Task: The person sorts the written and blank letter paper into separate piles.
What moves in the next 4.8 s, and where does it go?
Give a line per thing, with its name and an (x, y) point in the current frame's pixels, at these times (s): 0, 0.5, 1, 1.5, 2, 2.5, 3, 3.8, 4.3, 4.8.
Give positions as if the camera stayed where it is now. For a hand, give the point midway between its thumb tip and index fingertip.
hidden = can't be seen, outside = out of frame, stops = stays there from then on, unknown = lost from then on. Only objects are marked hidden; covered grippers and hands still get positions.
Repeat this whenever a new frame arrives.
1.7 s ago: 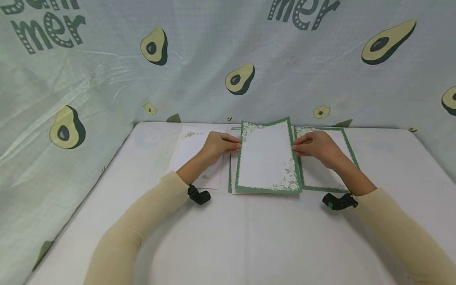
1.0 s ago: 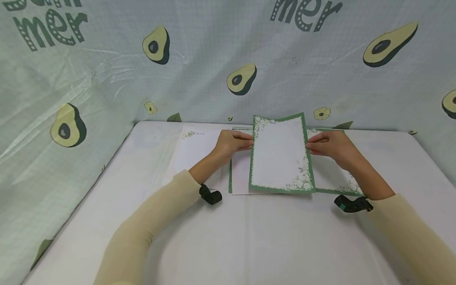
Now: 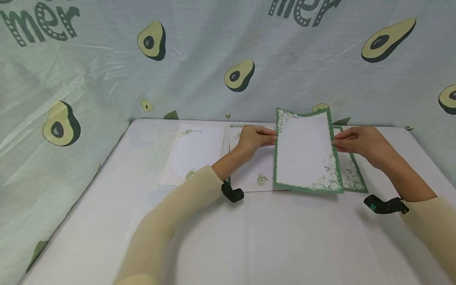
green-bordered letter paper: (306, 150) (322, 148) (327, 149) (331, 154) (328, 154) stops
left hand: (272, 136) (285, 133) (294, 135) (299, 140) (296, 141) (295, 144) (296, 144) (294, 146) (290, 143) (257, 139)
right hand: (331, 140) (345, 138) (350, 140) (352, 144) (348, 145) (349, 146) (349, 146) (347, 147) (352, 148) (342, 147)

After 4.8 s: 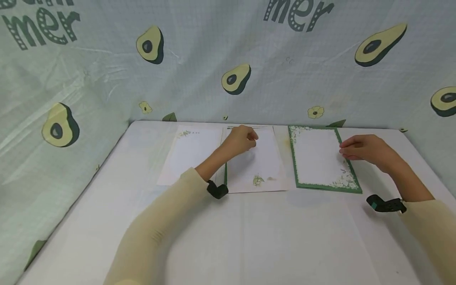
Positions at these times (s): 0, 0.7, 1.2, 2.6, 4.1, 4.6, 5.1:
left hand: (253, 141) (220, 145) (221, 147) (229, 145) stops
right hand: (337, 149) (297, 150) (280, 150) stops

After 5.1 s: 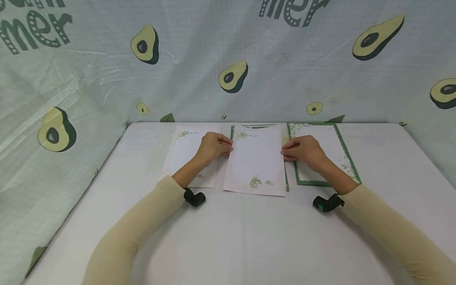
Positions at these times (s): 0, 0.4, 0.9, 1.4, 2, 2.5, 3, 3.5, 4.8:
pale pink floral letter paper: (256, 159) (256, 158) (257, 157) (254, 154) (246, 152) (235, 150) (224, 148) (207, 145) (192, 152)
left hand: (229, 146) (230, 146) (230, 145) (226, 141) (219, 140) (209, 139) (198, 136) (182, 132) (169, 137)
right hand: (280, 151) (281, 149) (279, 149) (275, 144) (267, 141) (257, 140) (245, 137) (228, 135) (213, 144)

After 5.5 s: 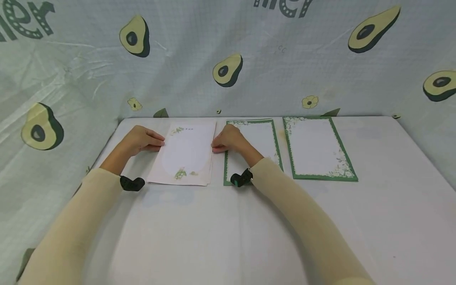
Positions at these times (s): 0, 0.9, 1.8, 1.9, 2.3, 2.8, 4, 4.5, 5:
left hand: (161, 142) (171, 141) (216, 147) (218, 146) (221, 147) (223, 146) (226, 140) stops
right hand: (211, 144) (240, 142) (277, 145) (278, 144) (274, 143) (273, 142) (274, 139) stops

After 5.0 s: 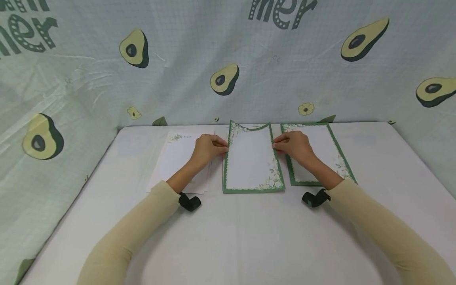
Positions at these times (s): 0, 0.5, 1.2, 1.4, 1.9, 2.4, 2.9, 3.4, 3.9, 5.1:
green-bordered letter paper: (252, 158) (252, 158) (253, 158) (252, 157) (252, 156) (255, 154) (264, 153) (272, 153) (278, 152) (289, 153)
left hand: (225, 148) (225, 149) (225, 149) (225, 148) (224, 148) (227, 145) (234, 144) (239, 144) (245, 144) (258, 143)
right hand: (271, 144) (271, 146) (271, 145) (272, 144) (272, 141) (277, 140) (286, 140) (293, 140) (300, 139) (311, 140)

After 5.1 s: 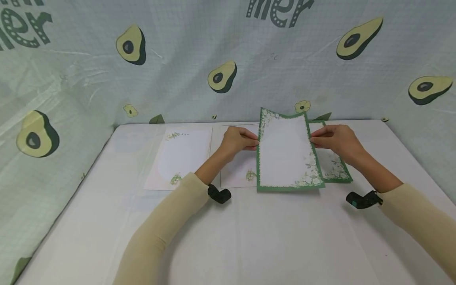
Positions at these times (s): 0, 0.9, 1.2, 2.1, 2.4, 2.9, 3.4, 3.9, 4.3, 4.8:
green-bordered letter paper: (286, 150) (311, 148) (315, 144) (313, 148) stops
left hand: (255, 141) (277, 137) (282, 135) (282, 142) (282, 142) (281, 140) (262, 135) (234, 137) (218, 144) (215, 145)
right hand: (307, 138) (330, 132) (335, 128) (329, 136) (330, 139) (332, 136) (318, 138) (292, 141) (280, 145) (271, 146)

